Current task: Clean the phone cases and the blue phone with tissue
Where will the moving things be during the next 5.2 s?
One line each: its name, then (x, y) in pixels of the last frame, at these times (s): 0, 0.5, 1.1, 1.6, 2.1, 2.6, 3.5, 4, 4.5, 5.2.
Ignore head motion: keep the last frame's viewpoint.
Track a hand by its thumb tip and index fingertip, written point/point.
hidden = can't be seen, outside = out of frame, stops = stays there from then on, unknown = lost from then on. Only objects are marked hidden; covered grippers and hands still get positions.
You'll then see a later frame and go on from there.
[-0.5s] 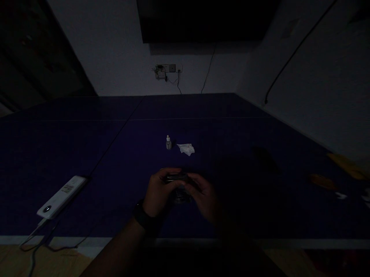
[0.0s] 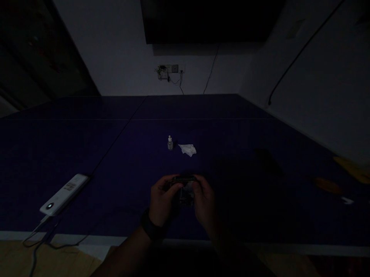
patterned phone case with white interior: (184, 192) (183, 191) (183, 194) (181, 193) (178, 181) (178, 188) (179, 189) (179, 189) (179, 189) (176, 182)
blue phone: (184, 189) (183, 189) (183, 192) (181, 192) (178, 181) (178, 188) (179, 189) (179, 189) (179, 189) (176, 182)
left hand: (181, 184)/(179, 177) (183, 185)/(178, 180) (184, 186)/(177, 187) (181, 184)/(176, 181) (170, 187)/(176, 185) (169, 197)/(177, 193) (147, 159)/(147, 153) (147, 160)/(146, 154) (159, 166)/(161, 175) (167, 168)/(178, 172)
right hand: (192, 181)/(188, 180) (188, 182)/(186, 180) (189, 182)/(186, 185) (185, 182)/(184, 183) (189, 191)/(180, 188) (194, 203)/(179, 198) (209, 159)/(209, 153) (207, 161)/(207, 155) (198, 174)/(195, 179) (188, 179)/(186, 174)

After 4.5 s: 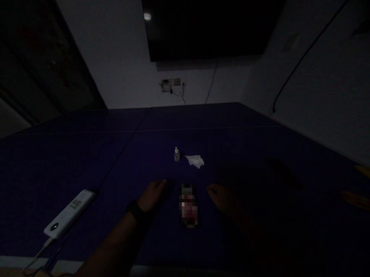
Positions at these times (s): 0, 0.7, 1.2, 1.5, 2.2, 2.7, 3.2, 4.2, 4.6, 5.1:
patterned phone case with white interior: (188, 205) (186, 199) (192, 202) (192, 203) (192, 193) (188, 189) (188, 203) (188, 215) (189, 216) (186, 218)
blue phone: (188, 205) (186, 199) (192, 202) (192, 203) (192, 193) (188, 189) (188, 203) (188, 215) (189, 216) (186, 218)
left hand: (167, 180)/(169, 190) (176, 183)/(188, 187) (185, 189)/(194, 193) (186, 190)/(194, 193) (180, 186)/(184, 177) (180, 182)/(184, 180) (187, 201)/(189, 201) (190, 220)/(193, 220) (190, 221)/(190, 226) (186, 217)/(183, 224)
right hand: (208, 189)/(205, 194) (200, 195)/(196, 189) (198, 185)/(190, 189) (197, 188)/(190, 188) (200, 178)/(192, 181) (194, 187)/(187, 185) (192, 204)/(186, 201) (193, 219)/(186, 218) (194, 220)/(188, 222) (190, 215)/(190, 222)

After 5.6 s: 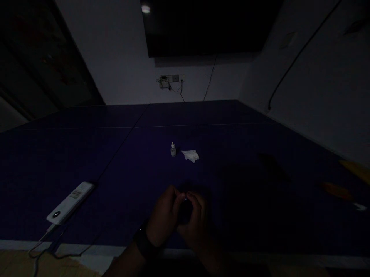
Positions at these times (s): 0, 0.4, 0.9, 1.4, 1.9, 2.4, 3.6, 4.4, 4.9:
patterned phone case with white interior: (184, 208) (186, 203) (191, 208) (188, 206) (178, 199) (165, 188) stops
blue phone: (186, 208) (187, 204) (192, 209) (193, 209) (199, 199) (193, 189) stops
white tissue: (191, 155) (191, 155) (191, 155) (191, 155) (191, 155) (191, 155) (189, 155) (187, 153) (180, 165)
left hand: (183, 193)/(182, 201) (185, 190)/(184, 199) (190, 194)/(188, 203) (190, 189)/(190, 197) (177, 185)/(176, 189) (160, 176)/(164, 174) (156, 177)/(159, 176) (165, 172)/(165, 170) (177, 165)/(177, 167)
right hand: (178, 208)/(187, 194) (185, 198)/(186, 195) (186, 203)/(189, 204) (183, 215)/(194, 209) (204, 188)/(205, 179) (192, 170)/(191, 170) (194, 163)/(193, 159) (189, 155)/(187, 152) (186, 167)/(186, 166)

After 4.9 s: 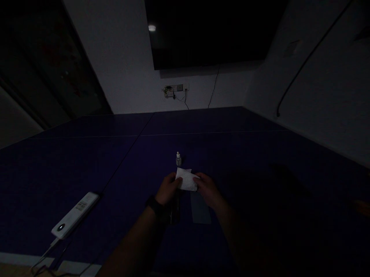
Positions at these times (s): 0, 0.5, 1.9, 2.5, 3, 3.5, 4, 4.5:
white tissue: (187, 179) (191, 180) (200, 162) (197, 162) stops
white dropper cap of small bottle: (178, 155) (178, 155) (178, 154) (190, 147) (194, 149) (195, 154) (191, 154) (191, 154)
left hand: (183, 178)/(183, 179) (183, 182)/(184, 178) (180, 153)/(178, 151) (189, 143)/(188, 145) (194, 146)/(194, 147) (195, 153)/(195, 155) (190, 152)/(191, 154) (190, 151)/(190, 153)
right hand: (192, 179)/(192, 178) (192, 181)/(195, 175) (201, 161)/(201, 159) (199, 161)/(198, 159) stops

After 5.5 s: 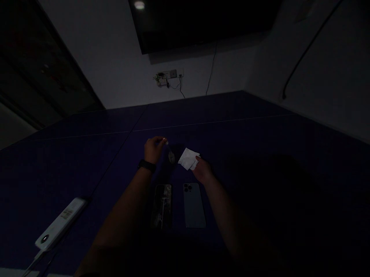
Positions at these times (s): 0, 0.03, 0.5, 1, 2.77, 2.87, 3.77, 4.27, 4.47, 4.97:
white tissue: (188, 159) (189, 160) (189, 159) (189, 159) hidden hidden (167, 182) (165, 183) (163, 190) (163, 192)
white dropper cap of small bottle: (167, 144) (167, 144) (170, 150) stops
left hand: (166, 140)/(167, 141) (166, 140)/(167, 141) (171, 149)/(171, 150) (167, 164)/(163, 156) (162, 217)/(154, 194) (163, 234)/(153, 194) (158, 243)/(156, 183) (158, 241)/(156, 182) stops

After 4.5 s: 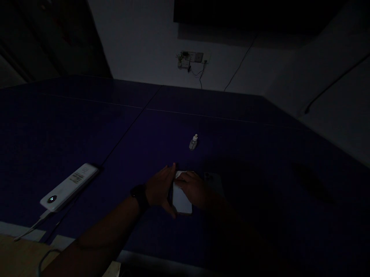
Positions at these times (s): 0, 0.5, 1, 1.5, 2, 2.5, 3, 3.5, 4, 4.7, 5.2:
white tissue: (182, 175) (181, 177) (180, 174) (179, 172) (179, 174) (180, 178) (179, 176) (180, 178) (183, 181) (183, 185) (177, 183)
left hand: (178, 221)/(178, 165) (178, 221)/(178, 166) (177, 223)/(178, 166) (176, 224)/(177, 165) (176, 222)/(178, 165) (176, 222)/(177, 165) (176, 222)/(177, 165) (178, 221)/(177, 166) (170, 213)/(174, 168) (171, 205)/(171, 174) (173, 205)/(169, 181)
right hand: (179, 187)/(173, 185) (180, 188)/(173, 188) (180, 183)/(174, 182) (180, 181)/(175, 182) (180, 180)/(174, 183) (178, 183)/(176, 187) (181, 183)/(175, 184) (184, 183)/(180, 185) (186, 186)/(179, 184) (187, 192)/(179, 193) (182, 191)/(175, 190)

